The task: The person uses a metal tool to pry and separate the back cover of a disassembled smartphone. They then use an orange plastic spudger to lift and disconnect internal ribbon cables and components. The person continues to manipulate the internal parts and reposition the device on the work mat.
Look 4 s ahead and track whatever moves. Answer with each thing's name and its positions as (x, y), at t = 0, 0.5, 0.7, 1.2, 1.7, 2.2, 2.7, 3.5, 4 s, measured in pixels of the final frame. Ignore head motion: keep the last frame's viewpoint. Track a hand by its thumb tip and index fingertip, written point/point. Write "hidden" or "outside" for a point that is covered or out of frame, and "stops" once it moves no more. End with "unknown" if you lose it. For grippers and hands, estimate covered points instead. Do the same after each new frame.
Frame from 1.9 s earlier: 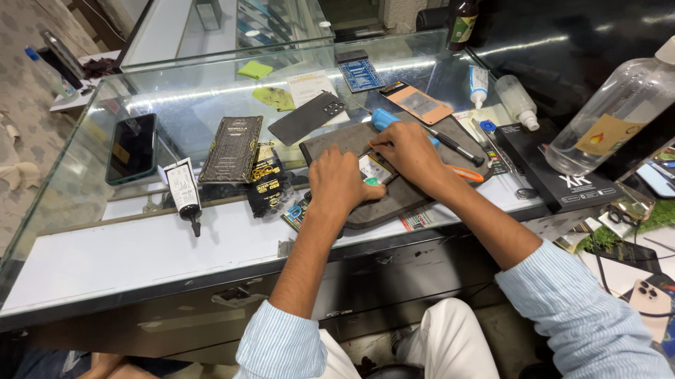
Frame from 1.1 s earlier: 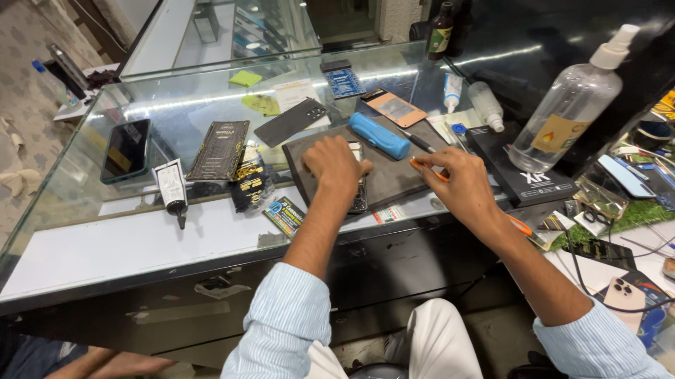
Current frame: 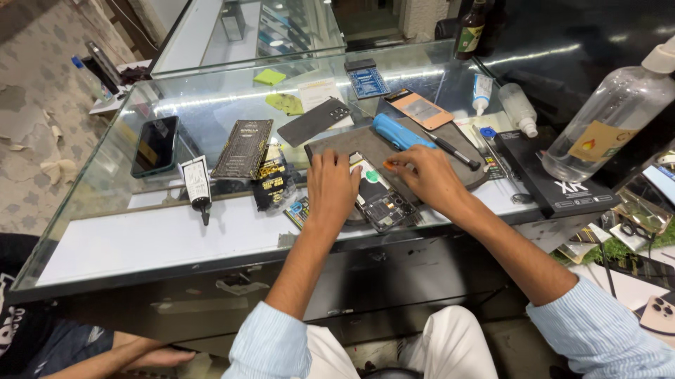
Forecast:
orange toothbrush: (399, 165) (360, 151) (367, 157) (370, 164) (372, 162) (375, 168) (377, 169) (415, 199) (409, 196)
right hand: (395, 171)/(388, 160) (354, 154)/(351, 144) (366, 161)/(361, 151) (372, 169)/(367, 159) (372, 168)/(367, 159) (377, 172)/(371, 162) (377, 174)/(370, 163) (416, 205)/(402, 191) (410, 201)/(399, 187)

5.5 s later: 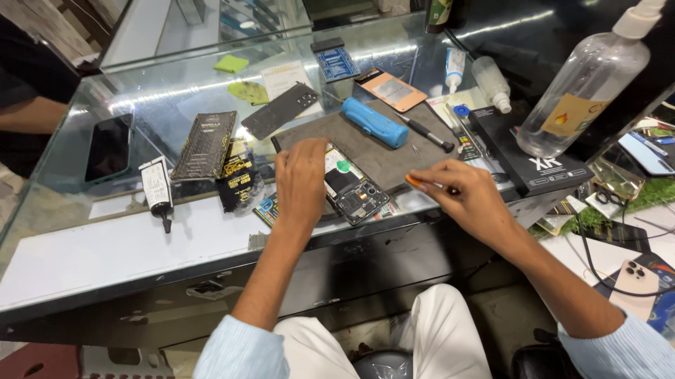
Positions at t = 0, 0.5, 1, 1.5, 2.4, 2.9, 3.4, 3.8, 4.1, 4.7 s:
orange toothbrush: (435, 186) (468, 205) (486, 196) (475, 210) (481, 219) (463, 200) (399, 157) (386, 154) (383, 145) (435, 157)
left hand: (316, 165)/(328, 139) (337, 185)/(350, 160) (339, 182)/(350, 160) (341, 182)/(350, 160) (337, 182)/(350, 158) (322, 183)/(327, 159) (319, 184)/(325, 166) (315, 185)/(319, 169) (304, 186)/(306, 175) (303, 186)/(307, 178)
right hand: (422, 189)/(411, 173) (391, 216)/(377, 202) (415, 199)/(404, 182) (397, 202)/(386, 186) (398, 199)/(385, 188) (381, 187)/(370, 172) (323, 145)/(319, 135) (314, 154)/(306, 145) (309, 156)/(302, 146) (350, 134)/(344, 123)

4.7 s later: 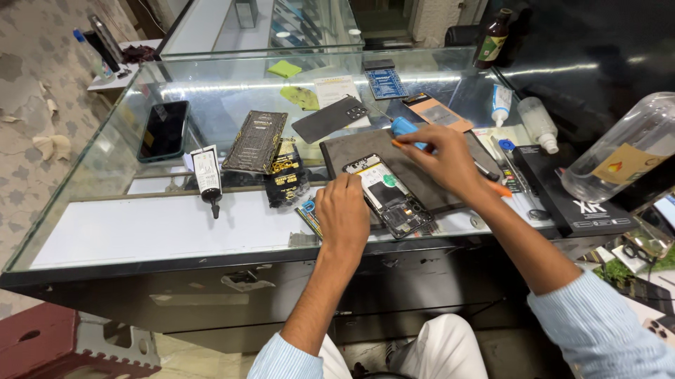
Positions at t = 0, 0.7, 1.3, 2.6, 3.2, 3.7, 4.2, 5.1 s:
opened smartphone with exposed internals: (386, 196) (391, 202) (386, 198) (366, 169) (370, 179) (369, 180) (366, 176) (338, 166)
orange toothbrush: (487, 184) (510, 198) (519, 218) (403, 121) (451, 221) (440, 232) (449, 252) (521, 257)
left hand: (352, 192)/(357, 185) (385, 186)/(399, 170) (367, 171)/(375, 168) (387, 189)/(374, 168) (389, 195)/(376, 172) (388, 196)/(375, 171) (386, 189)/(370, 168) (366, 174)/(342, 163)
right hand: (405, 150)/(400, 139) (502, 201)/(496, 179) (516, 224)/(512, 201) (404, 126)/(401, 111) (408, 131)/(400, 124) (396, 158)/(394, 152) (396, 186)/(394, 176) (416, 212)/(415, 200)

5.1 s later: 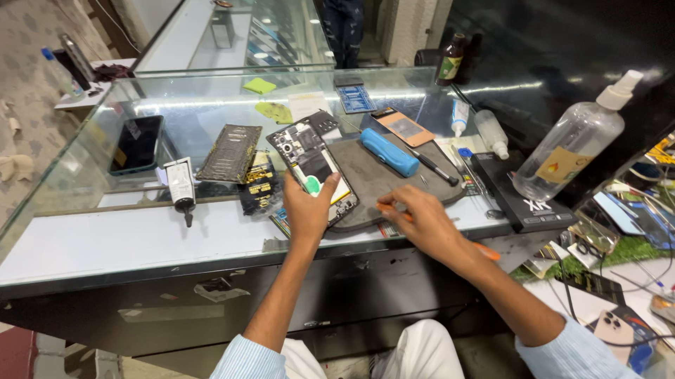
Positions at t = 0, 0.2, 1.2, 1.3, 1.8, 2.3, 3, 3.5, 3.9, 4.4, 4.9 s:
opened smartphone with exposed internals: (312, 169) (320, 181) (338, 185) (338, 186) (337, 180) (343, 184) (326, 170) (337, 173) (340, 179) (348, 185) (359, 177)
orange toothbrush: (480, 248) (498, 228) (474, 176) stops
left hand: (338, 176)/(316, 167) (338, 180)/(313, 176) (345, 188)/(327, 163) (343, 188)/(327, 162) (338, 186)/(329, 154) (342, 179)/(338, 161) (335, 175)/(317, 169) (344, 179)/(331, 166) (315, 176)/(326, 176) (329, 169)/(347, 170) (354, 185)/(356, 166)
right hand: (385, 211)/(384, 200) (430, 188)/(428, 178) (423, 187)/(428, 183) (426, 185)/(428, 182) (391, 189)/(388, 180) (382, 186)/(378, 181) (384, 184)/(379, 183) (374, 171)/(370, 171) (373, 165)/(370, 168) (377, 159)/(377, 160) (383, 153)/(382, 149)

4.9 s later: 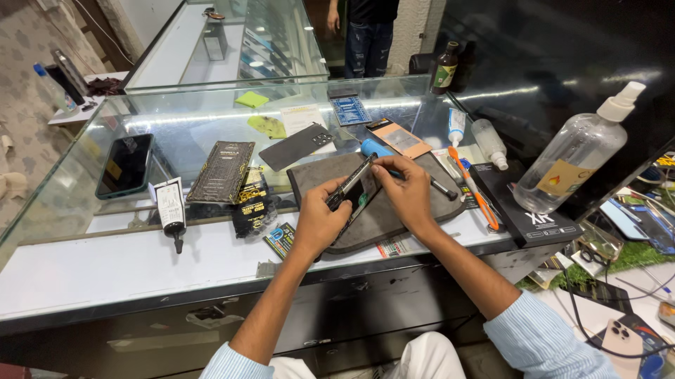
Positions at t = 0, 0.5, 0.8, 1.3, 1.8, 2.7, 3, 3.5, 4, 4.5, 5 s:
right hand: (376, 167)/(375, 162) (373, 170)/(371, 162) (374, 168)/(372, 160) (373, 166)/(369, 158) (373, 166)/(370, 158) (374, 166)/(371, 159) (372, 168)/(369, 159) (367, 174)/(364, 163) (363, 179)/(359, 170) (365, 176)/(363, 166) (360, 181)/(357, 172)

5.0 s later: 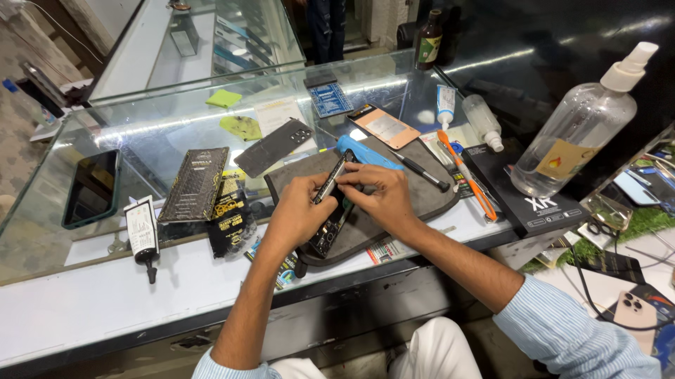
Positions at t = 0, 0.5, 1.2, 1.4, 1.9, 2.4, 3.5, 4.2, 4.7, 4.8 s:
opened smartphone with exposed internals: (335, 203) (334, 203) (336, 203) (337, 203) (338, 202) (343, 204) (340, 203) (296, 136) stops
left hand: (330, 199)/(337, 182) (334, 197)/(340, 180) (334, 200)/(339, 185) (335, 201)/(339, 183) (335, 202)/(339, 187) (338, 203)/(345, 185) (339, 203)/(341, 186) (285, 139)/(290, 124) stops
right hand: (344, 186)/(340, 176) (347, 183)/(342, 171) (349, 185)/(343, 177) (350, 180)/(346, 170) (355, 171)/(351, 165) (364, 161)/(362, 155) (358, 170)/(355, 162) (341, 200)/(342, 193) (338, 200)/(336, 189) (342, 198)/(340, 186)

